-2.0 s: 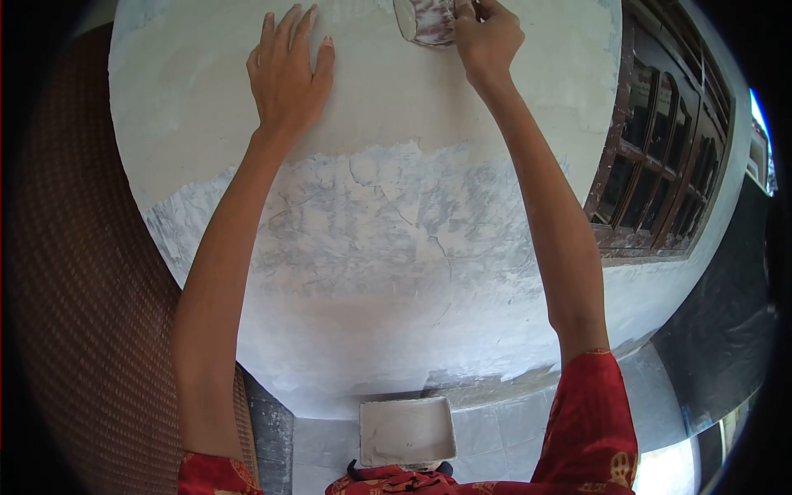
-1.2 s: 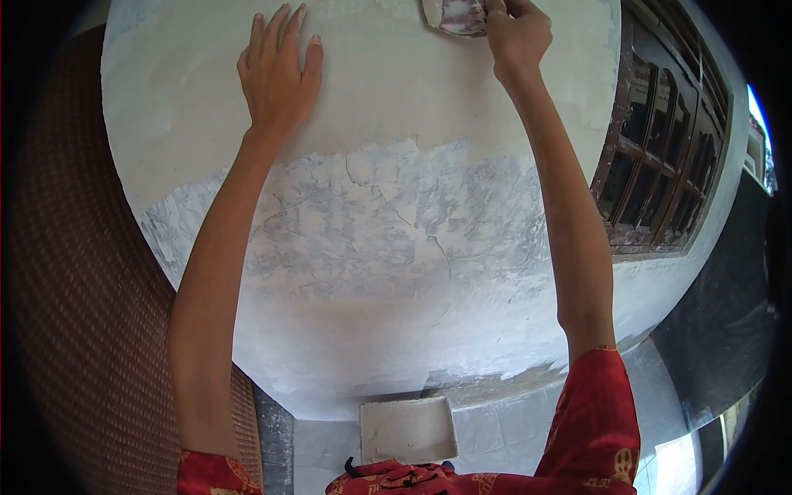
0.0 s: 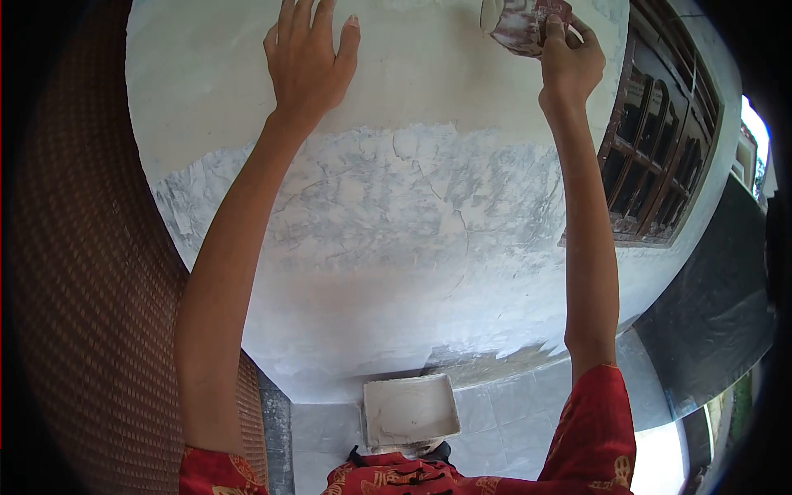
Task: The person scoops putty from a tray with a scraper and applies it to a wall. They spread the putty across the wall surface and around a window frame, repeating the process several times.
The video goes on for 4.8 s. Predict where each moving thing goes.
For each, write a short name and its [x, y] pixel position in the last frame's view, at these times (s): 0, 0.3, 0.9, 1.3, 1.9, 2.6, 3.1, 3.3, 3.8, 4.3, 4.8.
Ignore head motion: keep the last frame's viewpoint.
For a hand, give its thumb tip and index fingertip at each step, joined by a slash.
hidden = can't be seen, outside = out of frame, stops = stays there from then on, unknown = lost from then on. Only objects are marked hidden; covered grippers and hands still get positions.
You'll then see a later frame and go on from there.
putty-smeared maroon plastic scraper: [522, 24] [532, 35] [597, 193] [549, 263] [451, 375] [398, 428] [393, 427] [391, 430] [389, 436] [388, 436] [400, 413]
left hand: [342, 29]/outside [329, 48]/[313, 1] [427, 222]/[404, 127] [385, 315]/[354, 264] [368, 396]/[356, 376] [372, 438]/[360, 430] [378, 441]/[364, 433] [378, 442]/[363, 434] [375, 443]/[361, 433] [374, 443]/[359, 433] [361, 424]/[347, 412]
right hand: [554, 21]/[563, 17] [563, 34]/[573, 33] [620, 204]/[624, 183] [570, 272]/[577, 251] [462, 376]/[468, 366] [407, 427]/[401, 421] [401, 427]/[393, 422] [400, 430]/[390, 426] [399, 435]/[389, 431] [394, 430]/[386, 426] [408, 409]/[407, 404]

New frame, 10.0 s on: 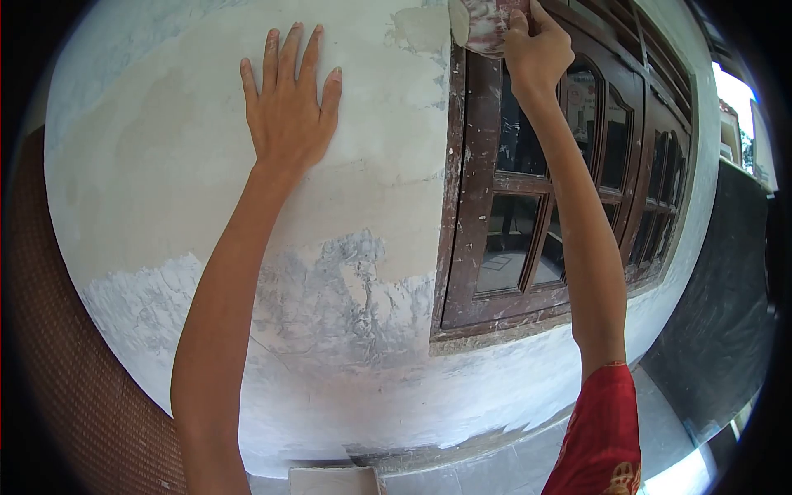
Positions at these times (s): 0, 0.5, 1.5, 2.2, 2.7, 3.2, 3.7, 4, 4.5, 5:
putty-smeared maroon plastic scraper: [486, 25] [449, 32] [486, 29] [464, 39] [478, 29] [429, 31] [480, 26] [449, 38] [497, 40] [432, 40]
right hand: [518, 9]/outside [489, 12]/outside [517, 5]/outside [495, 24]/[508, 9] [506, 16]/[507, 3] [470, 6]/outside [515, 14]/outside [487, 25]/[491, 11] [520, 33]/[514, 16] [480, 19]/[481, 7]

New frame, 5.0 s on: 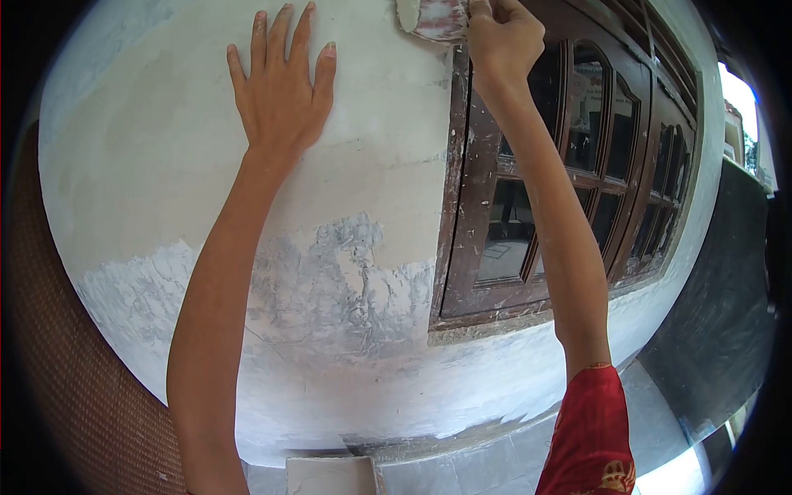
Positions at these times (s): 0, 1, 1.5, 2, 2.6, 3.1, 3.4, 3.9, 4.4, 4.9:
putty-smeared maroon plastic scraper: [436, 17] [454, 18] [427, 20] [500, 27] [445, 24] [493, 18] [484, 24] [489, 34] [485, 49] [355, 107]
right hand: outside outside outside [525, 19]/[524, 4] [490, 2]/outside [529, 6]/outside [517, 16]/[523, 4] [529, 19]/[539, 10] [536, 22]/[536, 14] [435, 66]/[463, 41]

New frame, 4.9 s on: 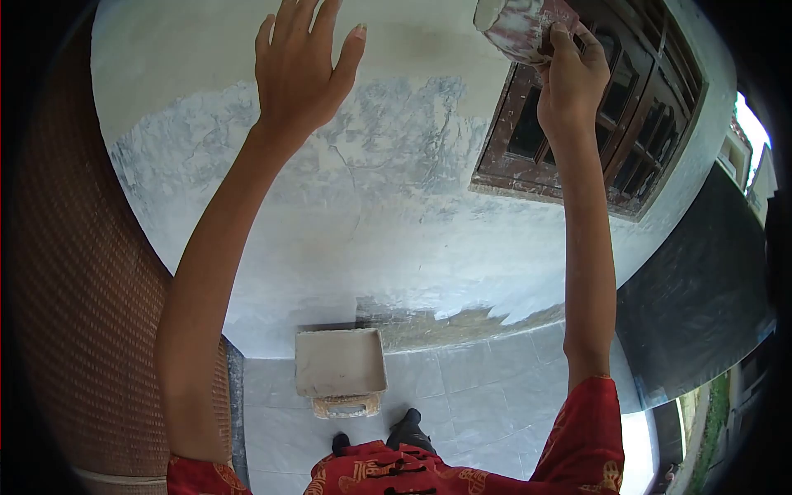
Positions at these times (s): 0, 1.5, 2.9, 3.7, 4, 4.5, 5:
putty-smeared maroon plastic scraper: [522, 26] [340, 358] [319, 385] [328, 379] [323, 355] [316, 243] [444, 84]
left hand: [352, 33]/outside [272, 356]/[263, 342] [303, 392]/[299, 389] [304, 392]/[298, 387] [285, 375]/[277, 367] [248, 252]/[235, 224] [287, 82]/[275, 41]
right hand: [560, 30]/[562, 23] [347, 357]/[350, 350] [327, 384]/[319, 380] [333, 374]/[328, 368] [330, 352]/[330, 347] [329, 246]/[327, 237] [473, 100]/[460, 85]

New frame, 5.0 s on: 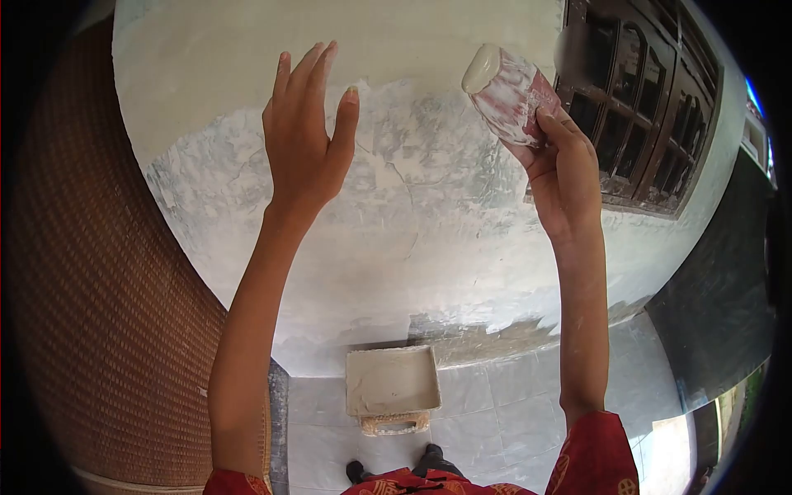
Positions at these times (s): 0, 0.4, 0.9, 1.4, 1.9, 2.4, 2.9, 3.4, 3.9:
putty-smeared maroon plastic scraper: [512, 97] [580, 52] [600, 16] outside outside outside outside outside outside
left hand: [351, 94]/[333, 50] [456, 21]/outside [490, 14]/outside outside outside outside stops
right hand: [543, 113]/[526, 97] [604, 66]/[588, 51] [610, 30]/[604, 21] outside [551, 7]/outside outside outside outside outside

